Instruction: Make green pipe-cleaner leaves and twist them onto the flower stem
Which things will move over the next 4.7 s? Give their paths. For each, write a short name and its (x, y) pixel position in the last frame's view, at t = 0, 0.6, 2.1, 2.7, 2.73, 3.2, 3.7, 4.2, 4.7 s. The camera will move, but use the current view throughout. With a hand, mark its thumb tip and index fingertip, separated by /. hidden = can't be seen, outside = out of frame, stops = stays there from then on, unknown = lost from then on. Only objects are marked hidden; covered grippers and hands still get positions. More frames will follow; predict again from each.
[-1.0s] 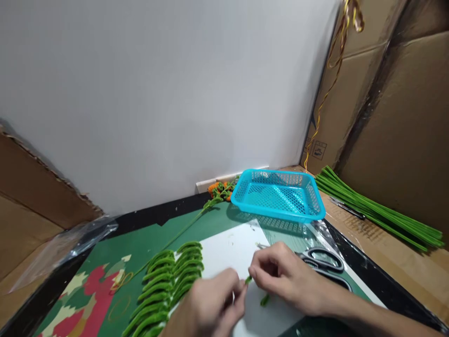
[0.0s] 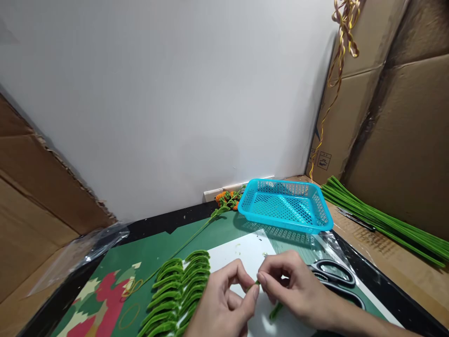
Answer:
curved green pipe-cleaner leaf: (257, 282) (253, 270) (257, 286) (258, 304) (258, 306) (258, 323) outside hidden hidden
left hand: (260, 284)/(251, 297) (257, 274)/(252, 283) (262, 290)/(256, 308) (248, 306)/(258, 315) (250, 305)/(258, 317) (254, 326)/outside outside outside outside
right hand: (255, 280)/(265, 298) (256, 270)/(261, 284) (263, 287)/(265, 304) (257, 296)/(259, 308) (258, 296)/(259, 308) (266, 322)/outside outside outside outside

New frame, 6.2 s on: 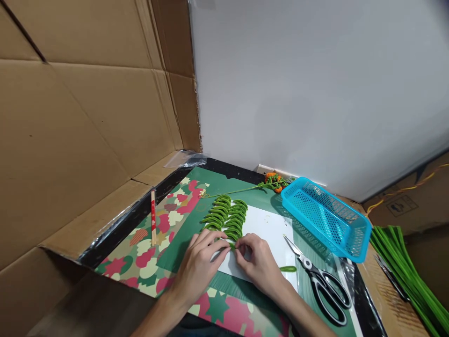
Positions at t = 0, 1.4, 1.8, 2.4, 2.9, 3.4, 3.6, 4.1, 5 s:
curved green pipe-cleaner leaf: (232, 247) hidden (202, 245) stops
green pipe-cleaner piece: (286, 269) (286, 269) (286, 269) (286, 269) (283, 261) (290, 259) (285, 272) (279, 290) (281, 283)
left hand: (227, 245)/(230, 248) (223, 244)/(229, 241) (225, 286)/(220, 301) (264, 280)/(270, 277) (278, 259)/(279, 261) (284, 262)/(287, 261) (284, 282)/(281, 284) (277, 300)/(269, 301) (276, 290)/(262, 292)
right hand: (239, 251)/(235, 250) (298, 272)/(294, 271) unknown

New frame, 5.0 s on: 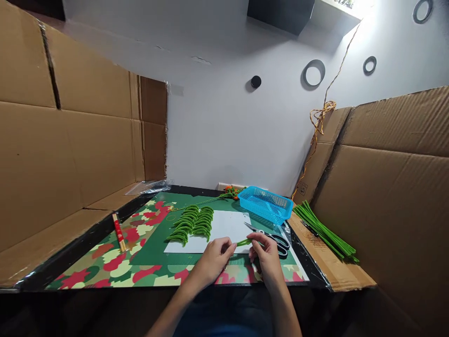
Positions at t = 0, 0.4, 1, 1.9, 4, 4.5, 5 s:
green pipe-cleaner piece: (243, 242) (243, 244) (241, 249) (233, 237) (227, 236) (223, 238) (237, 245)
black and white scissors: (272, 240) (272, 240) (272, 240) (270, 236) hidden (241, 299) (242, 288)
left hand: (239, 243)/(232, 256) (238, 248)/(236, 253) (245, 255)/(237, 258) (236, 239)/(236, 243) (224, 229)/(233, 238) (223, 232)/(231, 244) (235, 239)/(241, 251)
right hand: (250, 238)/(247, 238) (251, 236)/(249, 231) (240, 243)/(239, 242) (276, 242)/(273, 234) unknown

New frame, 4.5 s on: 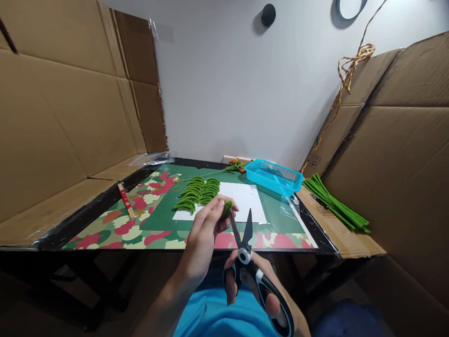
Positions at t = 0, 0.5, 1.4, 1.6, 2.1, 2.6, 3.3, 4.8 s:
green pipe-cleaner piece: (227, 207) (243, 214) (246, 226) (247, 225) (245, 226) (246, 224) (244, 218) (247, 184)
black and white scissors: (248, 265) (249, 254) (248, 249) (249, 248) (248, 250) (250, 249) (251, 246) (274, 202)
left hand: (227, 200)/(236, 213) (241, 207)/(247, 219) (248, 215)/(252, 231) (248, 216)/(252, 232) (246, 216)/(249, 231) (249, 218)/(249, 234) (246, 213)/(247, 229) (248, 184)/(248, 185)
right hand: (280, 306)/(235, 263) (254, 294)/(238, 246) (246, 263)/(234, 258) (246, 260)/(234, 255) (238, 260)/(236, 261) (244, 261)/(237, 258) (238, 250)/(234, 247) (253, 188)/(252, 186)

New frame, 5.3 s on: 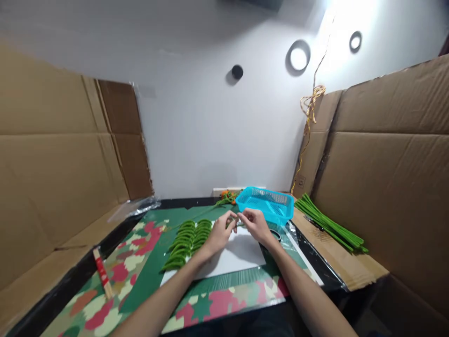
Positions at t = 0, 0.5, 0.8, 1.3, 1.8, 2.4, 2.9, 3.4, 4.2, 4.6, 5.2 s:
left hand: (240, 220)/(238, 225) (237, 227)/(235, 236) (237, 230)/(238, 233) (234, 228)/(232, 230) (235, 228)/(233, 230) (227, 220)/(227, 224) (228, 223)/(229, 226) stops
right hand: (237, 215)/(241, 226) (237, 220)/(240, 228) (243, 218)/(244, 223) (244, 217)/(243, 222) (244, 215)/(244, 221) (245, 218)/(242, 220) (246, 218)/(244, 218) (245, 220)/(244, 224) (247, 220)/(245, 223) stops

